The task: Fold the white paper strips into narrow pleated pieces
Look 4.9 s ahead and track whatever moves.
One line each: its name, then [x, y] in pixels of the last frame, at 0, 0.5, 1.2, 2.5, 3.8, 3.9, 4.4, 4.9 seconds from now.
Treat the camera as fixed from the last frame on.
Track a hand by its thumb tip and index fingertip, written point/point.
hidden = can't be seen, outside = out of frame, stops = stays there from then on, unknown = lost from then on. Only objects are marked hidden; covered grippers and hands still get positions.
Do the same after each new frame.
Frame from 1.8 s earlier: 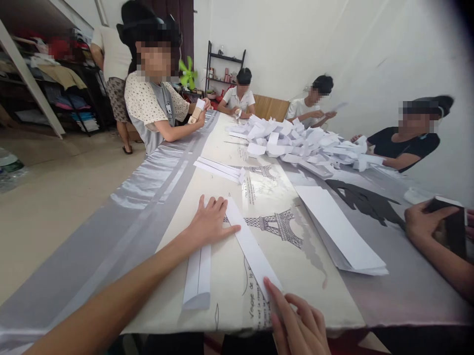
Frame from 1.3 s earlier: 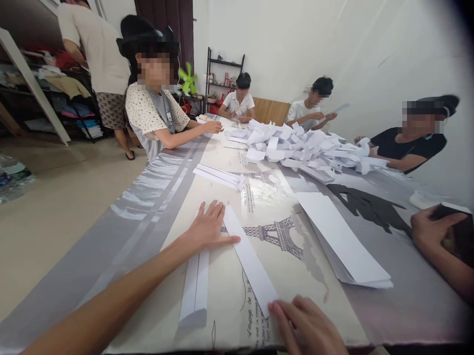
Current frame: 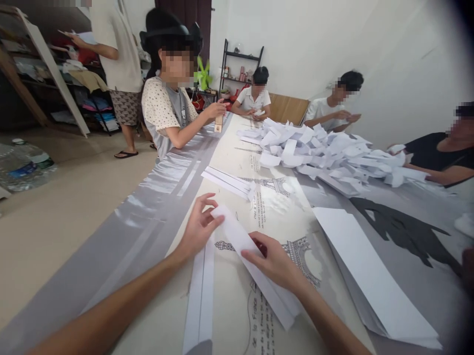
white paper strip with folded edges: [250, 258] [228, 258] [244, 247] [247, 255] [247, 260] [247, 258] [249, 256] [243, 262]
left hand: [222, 216]/[216, 197] [221, 210]/[227, 220] [236, 234]/[227, 240] [229, 234]/[234, 234] [231, 239]/[235, 225] [231, 240]/[236, 227] [235, 253]/[237, 228] [235, 253]/[235, 230]
right hand: [245, 250]/[242, 247] [264, 241]/[248, 248] [243, 236]/[238, 224] [238, 244]/[231, 227] [237, 242]/[232, 224] [238, 243]/[231, 224] [249, 237]/[246, 230] [235, 243]/[231, 226]

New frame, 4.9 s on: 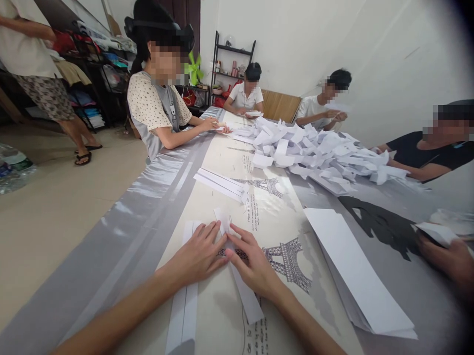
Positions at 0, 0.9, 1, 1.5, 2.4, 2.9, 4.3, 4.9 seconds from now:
left hand: [229, 259]/[229, 236] [226, 241]/[227, 219] [226, 241]/[226, 219] [225, 240]/[226, 218] [223, 234]/[227, 219] [220, 231]/[226, 219] [234, 242]/[228, 216] [226, 223]/[223, 215]
right hand: [229, 250]/[224, 232] [224, 257]/[217, 238] [225, 256]/[217, 237] [222, 259]/[216, 239] [228, 257]/[219, 237] [225, 263]/[219, 237] outside/[245, 317] [246, 332]/[238, 325]

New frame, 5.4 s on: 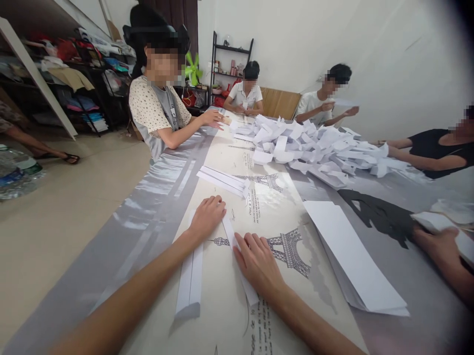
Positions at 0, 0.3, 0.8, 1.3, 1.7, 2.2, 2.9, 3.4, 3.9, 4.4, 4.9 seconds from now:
white paper strip with folded edges: [236, 252] [238, 257] [236, 255] [240, 253] [241, 245] [242, 246] [231, 260] [229, 264] [229, 260] stops
narrow pleated white paper piece: [190, 267] [190, 267] [190, 267] [190, 267] [190, 267] [190, 267] [193, 267] [210, 255] stops
left hand: [222, 208]/[223, 210] [230, 219]/[226, 211] [232, 229]/[227, 206] [222, 219]/[222, 206] [216, 212]/[217, 206] [220, 209]/[223, 208] [209, 229]/[214, 218] [227, 227]/[228, 218] stops
right hand: [239, 244]/[235, 237] [237, 246]/[232, 236] [247, 270]/[242, 272] [234, 242]/[236, 238] [241, 239]/[243, 239] [240, 226]/[247, 226] [231, 241]/[225, 235] [231, 245]/[224, 238] [228, 288]/[224, 267] [235, 313]/[222, 300] [226, 302]/[220, 308]

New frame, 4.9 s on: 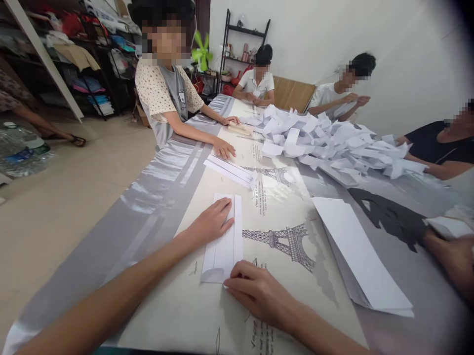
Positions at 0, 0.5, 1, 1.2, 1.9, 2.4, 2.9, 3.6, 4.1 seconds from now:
left hand: [234, 218]/[236, 205] [233, 218]/[235, 205] [233, 218]/[235, 206] [233, 218]/[235, 205] [236, 218]/[241, 209] [231, 273]/[243, 240] [231, 282]/[242, 242] [232, 278]/[240, 243] [231, 285]/[242, 237]
right hand: [231, 288]/[224, 293] [229, 286]/[223, 291] [231, 278]/[231, 287] [232, 279]/[227, 269] [232, 278]/[236, 265] [230, 276]/[240, 273] [232, 317]/[232, 280] [240, 310]/[242, 281] [242, 291]/[234, 271]

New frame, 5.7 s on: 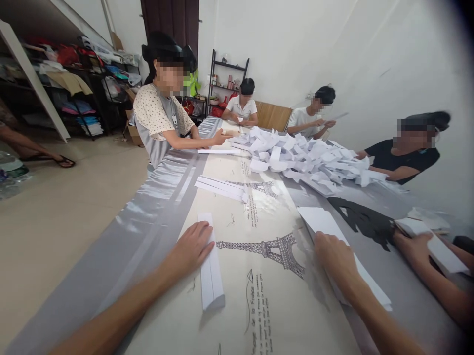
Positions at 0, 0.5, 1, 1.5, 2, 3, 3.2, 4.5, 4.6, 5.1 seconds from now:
wide white paper sheet: [341, 254] [338, 252] [299, 252] [245, 261] [247, 256] [239, 260] stops
left hand: [212, 241]/[215, 235] [211, 242]/[215, 235] [211, 242]/[216, 230] [215, 241]/[221, 227] [220, 250]/[226, 237] [216, 244]/[219, 240] [216, 243]/[218, 239] [219, 245]/[219, 230] stops
right hand: [324, 242]/[320, 247] [318, 238]/[315, 220] [303, 228]/[305, 213] [247, 231]/[246, 227] [251, 241]/[245, 234] [230, 266]/[222, 241] [230, 265]/[221, 242] [232, 261]/[219, 242] stops

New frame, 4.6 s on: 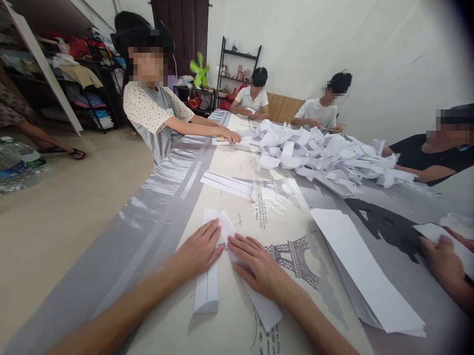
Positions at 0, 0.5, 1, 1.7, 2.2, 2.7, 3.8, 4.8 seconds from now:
left hand: [224, 247]/[223, 230] [225, 247]/[224, 229] [224, 247]/[224, 230] [227, 245]/[227, 228] [229, 242]/[229, 225] [236, 242]/[233, 221] stops
right hand: [238, 264]/[225, 244] [239, 263]/[225, 243] [237, 265]/[225, 244] [241, 259]/[225, 243] [244, 260]/[229, 240] [245, 262]/[232, 240] [257, 269]/[260, 288] [283, 309]/[263, 286]

